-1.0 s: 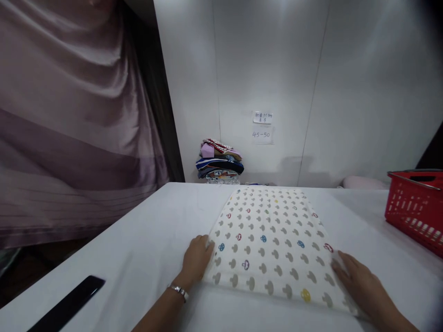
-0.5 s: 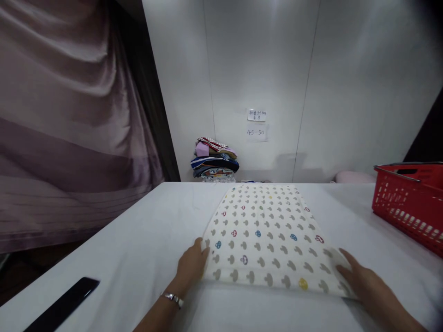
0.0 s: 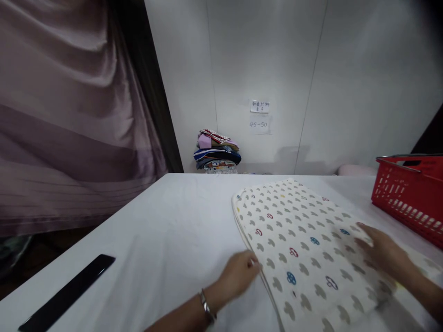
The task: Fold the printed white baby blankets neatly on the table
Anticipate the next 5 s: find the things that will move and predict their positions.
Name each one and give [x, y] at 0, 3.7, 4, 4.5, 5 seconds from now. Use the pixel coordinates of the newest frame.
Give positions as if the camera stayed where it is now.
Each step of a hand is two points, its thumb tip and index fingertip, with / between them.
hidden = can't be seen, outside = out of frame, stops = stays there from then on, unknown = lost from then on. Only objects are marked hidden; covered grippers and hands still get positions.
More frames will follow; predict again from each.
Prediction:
white mushroom-print baby blanket: [308, 234] [295, 222] [297, 224] [304, 231] [304, 232]
left hand: [258, 267]/[260, 264] [230, 193]/[227, 193] [232, 195]/[225, 193] [241, 229]/[242, 233] [244, 239]/[247, 243]
right hand: [346, 236]/[342, 225] [254, 291]/[249, 265] [258, 295]/[249, 264] [258, 242]/[255, 245] [257, 243]/[256, 247]

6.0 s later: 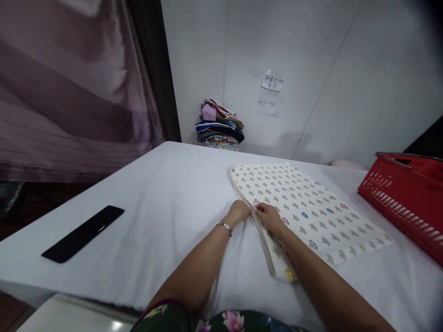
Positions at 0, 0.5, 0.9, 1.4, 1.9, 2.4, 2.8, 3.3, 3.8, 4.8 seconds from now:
right hand: [258, 212]/[253, 211] [252, 215]/[253, 215] [260, 213]/[254, 213] [261, 212]/[256, 204] [261, 210]/[255, 202] [259, 213]/[253, 210] [256, 217]/[252, 216] [258, 223]/[254, 225] [271, 235]/[263, 220] [272, 236]/[267, 235]

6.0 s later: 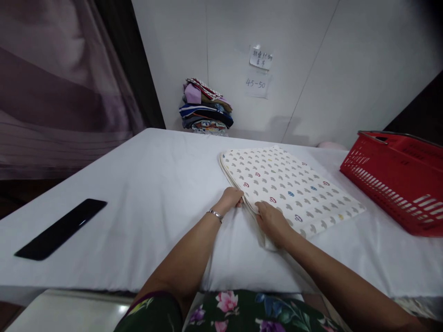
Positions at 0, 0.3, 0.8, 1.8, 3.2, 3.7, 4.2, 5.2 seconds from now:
left hand: [243, 196]/[242, 199] [243, 196]/[242, 199] [245, 195]/[243, 200] [254, 214]/[251, 219] [267, 240]/[267, 245] [265, 247]/[265, 252] [265, 249]/[264, 252] [261, 250]/[260, 252]
right hand: [261, 214]/[255, 210] [264, 211]/[259, 209] [263, 215]/[259, 215] [262, 217]/[260, 217] [260, 219]/[257, 213] [277, 224]/[272, 219] [303, 213]/[301, 206] [341, 202]/[345, 201]

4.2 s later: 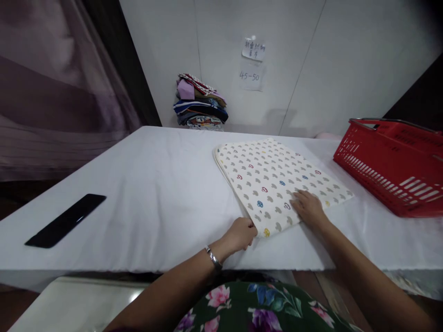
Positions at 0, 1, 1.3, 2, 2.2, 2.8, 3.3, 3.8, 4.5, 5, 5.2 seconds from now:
left hand: [255, 233]/[253, 236] [251, 234]/[250, 236] [253, 224]/[251, 227] [250, 221]/[249, 222] [249, 218]/[247, 221] [249, 209]/[247, 213] [247, 210]/[245, 213] [246, 211]/[245, 211] [248, 205]/[246, 212] [247, 208]/[248, 213] [249, 211]/[250, 214]
right hand: [292, 201]/[292, 195] [331, 189]/[336, 188] unknown

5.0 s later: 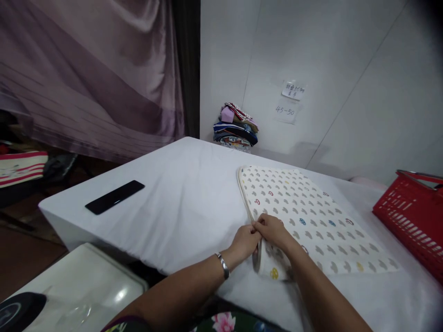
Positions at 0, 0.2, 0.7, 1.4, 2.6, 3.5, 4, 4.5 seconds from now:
left hand: [260, 235]/[260, 241] [261, 240]/[262, 244] [255, 221]/[256, 222] [254, 203]/[251, 206] [250, 201]/[250, 202] [249, 199]/[249, 201] [250, 197]/[250, 197] [247, 201]/[247, 201]
right hand: [254, 222]/[259, 228] [254, 223]/[259, 229] [260, 227]/[261, 230] [262, 227]/[256, 218] [260, 227]/[254, 216] [260, 227]/[254, 216] [257, 224]/[255, 220] [258, 223]/[254, 222]

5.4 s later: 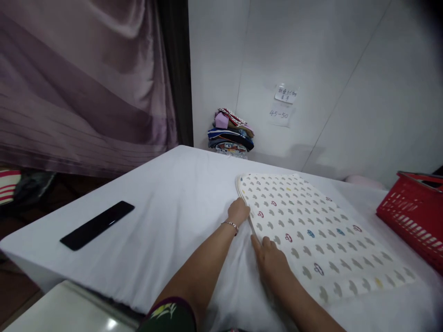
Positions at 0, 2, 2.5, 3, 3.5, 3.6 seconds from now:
white mushroom-print baby blanket: [305, 224] [289, 213] [325, 117] [268, 186] [268, 199] [268, 199]
left hand: [246, 209]/[243, 205] [218, 192]/[218, 183] [269, 64]/[258, 57] [215, 196]/[215, 190] [206, 212]/[202, 203] [209, 211]/[205, 202]

